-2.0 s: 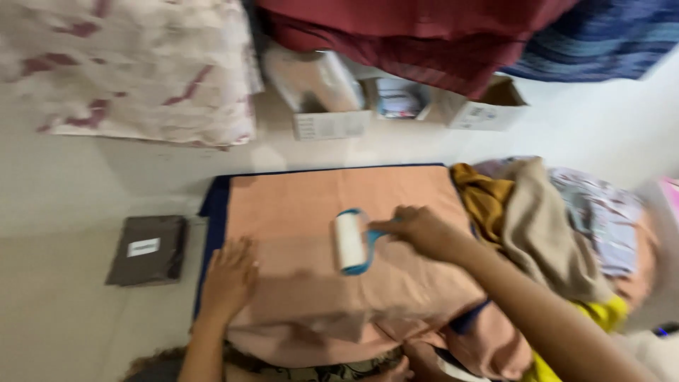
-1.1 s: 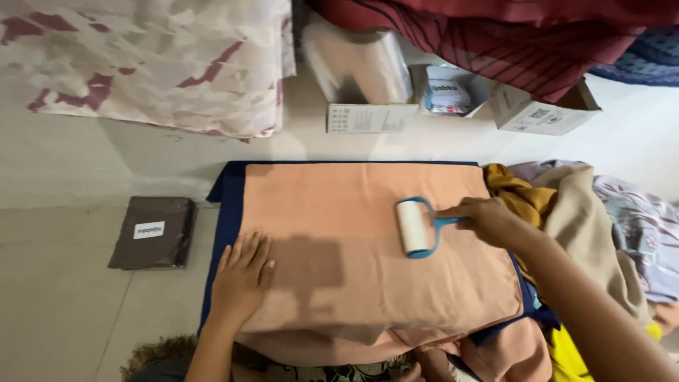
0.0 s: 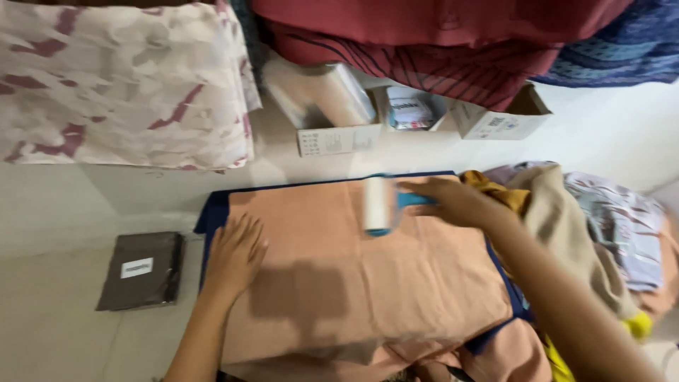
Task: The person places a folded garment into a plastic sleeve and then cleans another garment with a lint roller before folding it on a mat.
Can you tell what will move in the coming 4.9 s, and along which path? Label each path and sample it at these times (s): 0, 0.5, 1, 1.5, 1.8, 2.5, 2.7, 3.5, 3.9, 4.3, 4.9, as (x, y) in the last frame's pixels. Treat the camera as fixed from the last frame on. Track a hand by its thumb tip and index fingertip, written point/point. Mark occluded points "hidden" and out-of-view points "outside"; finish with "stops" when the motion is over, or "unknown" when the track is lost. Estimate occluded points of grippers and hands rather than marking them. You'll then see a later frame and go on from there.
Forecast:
blue-handled lint roller: (385, 204) (275, 220) (384, 209) (451, 206) (471, 210) (287, 216) (292, 212) (429, 191) (455, 195) (462, 188) (274, 235)
left hand: (266, 243)/(260, 222) (253, 225)/(248, 203) (259, 229)/(252, 206) (256, 231)/(248, 209) (256, 231)/(247, 209) (260, 226)/(247, 206) (260, 226)/(247, 204) (258, 229)/(245, 207) stops
right hand: (411, 216)/(401, 185) (293, 199)/(313, 210) (407, 191)/(421, 205) (479, 193)/(489, 207) (500, 195)/(513, 214) (305, 195)/(323, 203) (305, 189)/(328, 198) (453, 175)/(464, 188) (484, 177)/(494, 194) (492, 174)/(503, 192) (294, 215)/(309, 221)

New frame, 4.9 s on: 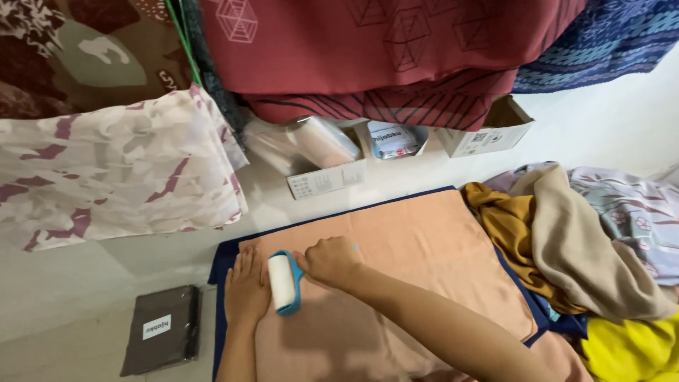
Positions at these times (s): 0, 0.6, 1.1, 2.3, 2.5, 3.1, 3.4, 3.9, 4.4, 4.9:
blue-handled lint roller: (286, 280) (403, 248) (491, 239) (380, 299) (418, 289) (521, 278) (535, 177) (537, 102) (516, 135) (516, 135)
left hand: (266, 272)/(254, 251) (269, 271)/(256, 253) (267, 274)/(251, 254) (270, 329)/(256, 303) (269, 329)/(255, 302) (264, 329)/(251, 302) (265, 324)/(250, 298) (266, 279)/(253, 258) (214, 345)/(218, 346) outside
right hand: (303, 257)/(319, 261) (433, 227)/(434, 229) (530, 225)/(530, 222) (392, 295)/(405, 277) (433, 284)/(449, 271) (529, 270)/(550, 262) (578, 183)/(579, 199) (538, 116)/(528, 138) (574, 168)/(548, 182) (512, 342)/(515, 346)

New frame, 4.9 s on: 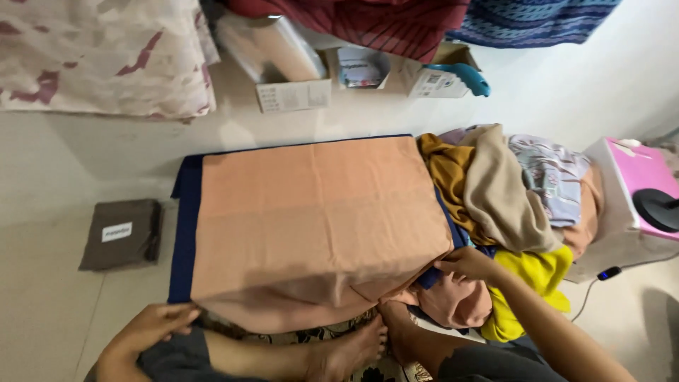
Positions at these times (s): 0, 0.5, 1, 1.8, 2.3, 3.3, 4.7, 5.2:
peach cloth garment: (318, 231) (318, 231) (322, 227) (329, 236) (325, 219) (316, 211) (326, 206) (321, 213)
left hand: (193, 314)/(195, 313) (204, 310)/(202, 312) (195, 311)/(198, 302) (172, 278)/(188, 274) (151, 149)/(157, 150) (205, 162)/(197, 166) (199, 249)/(184, 255) (190, 250)/(186, 253)
right hand: (439, 265)/(442, 270) (449, 257)/(448, 263) (448, 257)/(444, 262) (471, 236)/(457, 236) (461, 120)/(457, 119) (417, 141)/(421, 139) (447, 220)/(459, 236) (446, 225)/(456, 227)

